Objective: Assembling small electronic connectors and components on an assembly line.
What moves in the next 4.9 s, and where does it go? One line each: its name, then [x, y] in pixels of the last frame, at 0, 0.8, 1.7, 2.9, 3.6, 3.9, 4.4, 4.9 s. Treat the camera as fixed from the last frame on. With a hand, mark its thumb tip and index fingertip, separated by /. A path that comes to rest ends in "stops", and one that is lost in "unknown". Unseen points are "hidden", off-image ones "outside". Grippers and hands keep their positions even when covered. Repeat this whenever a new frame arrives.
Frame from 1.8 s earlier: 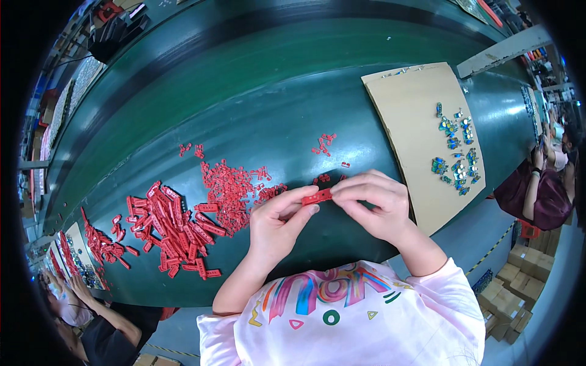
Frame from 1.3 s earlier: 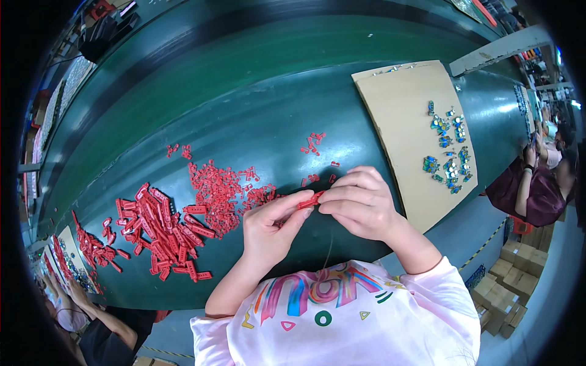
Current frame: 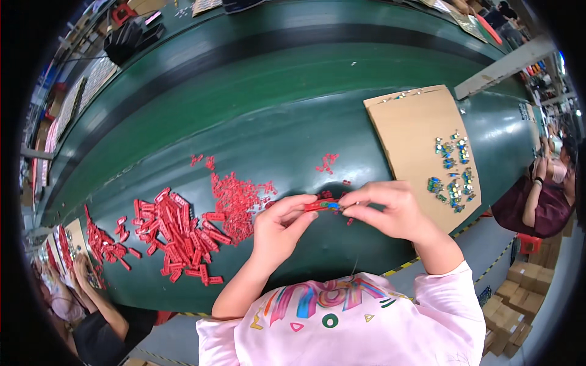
red plastic housing: [318, 206] [304, 203] [310, 192] [162, 129] stops
red plastic housing: hidden hidden hidden [237, 198] [307, 204] [309, 208] [316, 201] [314, 201]
small green circuit board: [331, 206] [312, 206] [310, 193] [167, 127] [167, 127] [167, 127] hidden hidden
left hand: [310, 217]/[310, 199] [313, 219]/[316, 200] [303, 202]/[308, 193] [237, 205]/[234, 188] [296, 217]/[297, 201] [301, 219]/[302, 205] [302, 217]/[300, 199] [297, 216]/[296, 197]
right hand: [352, 206]/[344, 193] [333, 213]/[328, 204] [321, 199]/[314, 187] [313, 195]/[310, 191] [321, 214]/[320, 209] [323, 210]/[321, 206] [369, 182]/[365, 172] [435, 144]/[433, 137]

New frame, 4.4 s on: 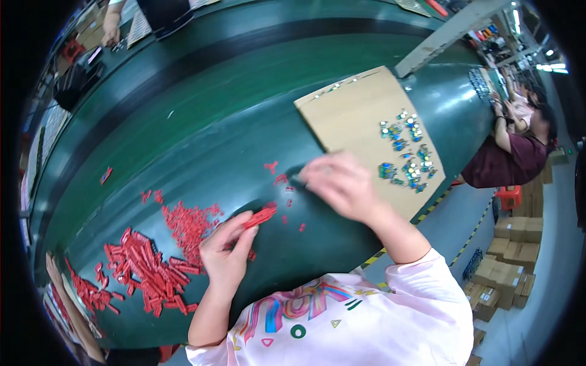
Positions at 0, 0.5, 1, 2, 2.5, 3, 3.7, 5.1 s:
red plastic housing: [260, 217] [249, 212] [249, 212] [282, 212] [269, 183] [142, 151] [80, 208] [80, 208]
red plastic housing: hidden hidden hidden hidden hidden hidden [150, 206] [260, 222]
small green circuit board: hidden [380, 126] [287, 187] [260, 221] [249, 190] [130, 161] [111, 184] hidden
left hand: [254, 233]/[248, 216] [250, 233]/[244, 214] [250, 230]/[244, 212] [255, 226]/[258, 212] [239, 196]/[245, 183] [116, 166]/[110, 168] [147, 230]/[145, 218] [253, 236]/[251, 219]
right hand: [311, 185]/[305, 177] [384, 129]/[380, 122] [299, 190]/[292, 180] [277, 221]/[265, 208] [263, 196]/[252, 184] [298, 222]/[290, 221] [311, 224]/[304, 217] [390, 168]/[391, 162]

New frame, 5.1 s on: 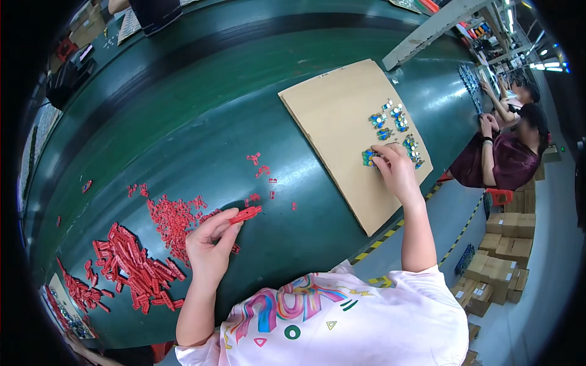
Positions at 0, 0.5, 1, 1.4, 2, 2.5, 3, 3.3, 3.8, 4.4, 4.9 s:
red plastic housing: [244, 215] [248, 222] [239, 217] [223, 214] [210, 220] [163, 167] [66, 206] stops
red plastic housing: hidden hidden hidden hidden hidden hidden [182, 265] [176, 260] [159, 224] [218, 220] [219, 211]
small green circuit board: [369, 156] [363, 148] [342, 120] [266, 210] [252, 211] [187, 153] [114, 162] [114, 162] [114, 162] [114, 162] hidden
small green circuit board: hidden [338, 133] [338, 133] [338, 133] [338, 133] [338, 133] [338, 133] [338, 133] [338, 133] [338, 133] [303, 154]
left hand: [236, 229]/[233, 211] [240, 229]/[237, 211] [241, 226]/[238, 208] [244, 222]/[241, 201] [236, 220]/[238, 205] [174, 163]/[171, 149] [128, 189]/[124, 200] [178, 267]/[167, 267] [158, 231]/[160, 221] [224, 229]/[220, 212] [218, 225]/[212, 207]
right hand: [375, 159]/[377, 153] [369, 156]/[367, 150] [349, 123]/[349, 114] [278, 207]/[272, 196] [258, 211]/[249, 198] [250, 190]/[239, 179] [259, 198]/[256, 196] [256, 197]/[252, 194] [243, 197]/[237, 196] [236, 215]/[231, 211] [308, 138]/[310, 126]

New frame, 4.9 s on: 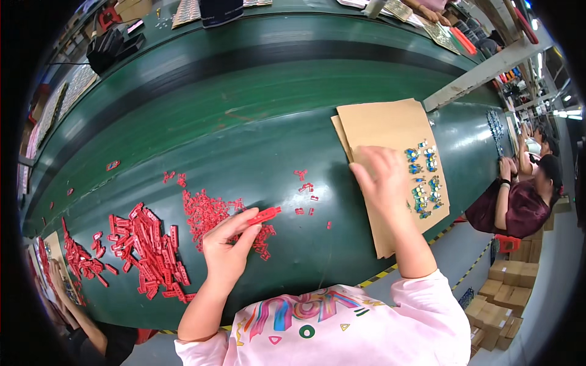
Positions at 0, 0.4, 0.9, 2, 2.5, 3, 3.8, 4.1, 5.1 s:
red plastic housing: [264, 216] [276, 214] [269, 221] [176, 126] [121, 155] stops
small green circuit board: [351, 179] [318, 193] [273, 222] [175, 125] [126, 152] stops
small green circuit board: hidden hidden hidden hidden hidden hidden [399, 196] [399, 196] [286, 223]
left hand: [257, 229]/[255, 211] [267, 228]/[266, 208] [270, 233]/[273, 214] [171, 119]/[171, 122] [110, 213]/[106, 212] [113, 201]/[117, 191] [277, 228]/[275, 210] [273, 226]/[272, 209] [279, 232]/[282, 212]
right hand: [356, 165]/[360, 154] [332, 197]/[326, 185] [292, 220]/[285, 212] [339, 224]/[335, 219] [345, 232]/[339, 228] [341, 223]/[340, 217] [295, 215]/[294, 210] [322, 208]/[321, 200] [303, 225]/[297, 217]

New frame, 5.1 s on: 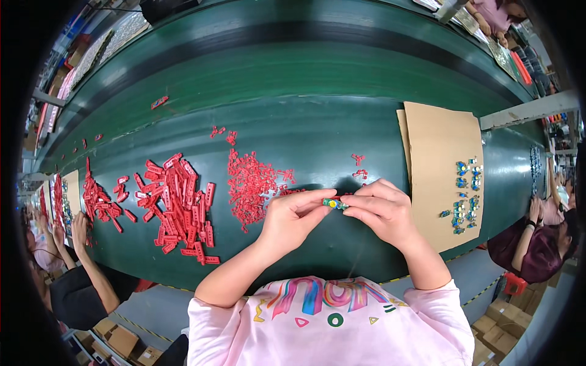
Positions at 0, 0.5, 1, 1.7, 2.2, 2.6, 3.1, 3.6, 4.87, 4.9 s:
red plastic housing: [333, 199] [341, 201] [324, 151] [189, 92] stops
red plastic housing: hidden hidden hidden hidden hidden [251, 165] [269, 174] [243, 174] [269, 178] [269, 178]
small green circuit board: [335, 204] [335, 202] [322, 150] [189, 91] stops
left hand: [321, 211]/[329, 192] [318, 207]/[328, 196] [311, 147]/[317, 143] [218, 137]/[215, 137] [207, 172]/[209, 166] [238, 168]/[246, 160] [258, 176]/[263, 167] [232, 179]/[233, 171] [258, 180]/[259, 170] [258, 181]/[259, 170]
right hand: [349, 210]/[345, 200] [343, 205]/[340, 192] [335, 179]/[330, 163] [305, 177]/[303, 169] [314, 167]/[312, 161] [302, 171]/[300, 169] [299, 175]/[296, 168] [305, 189]/[302, 184] [313, 180]/[308, 176] [312, 179]/[308, 175]

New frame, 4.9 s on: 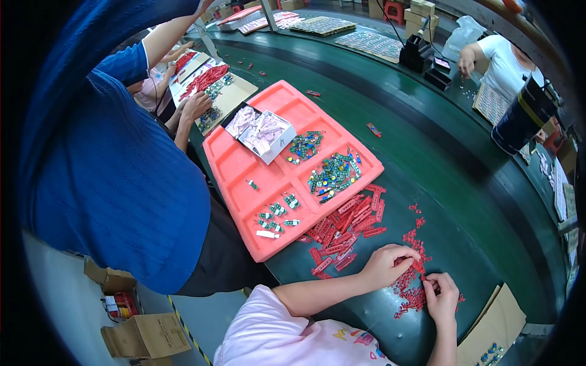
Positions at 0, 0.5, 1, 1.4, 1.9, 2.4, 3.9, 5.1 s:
right hand: [427, 286]/[428, 282] [425, 286]/[429, 286] [426, 285]/[429, 286] [428, 284]/[431, 285] [430, 283]/[430, 284] [423, 281]/[426, 284] [421, 275]/[423, 277] unknown

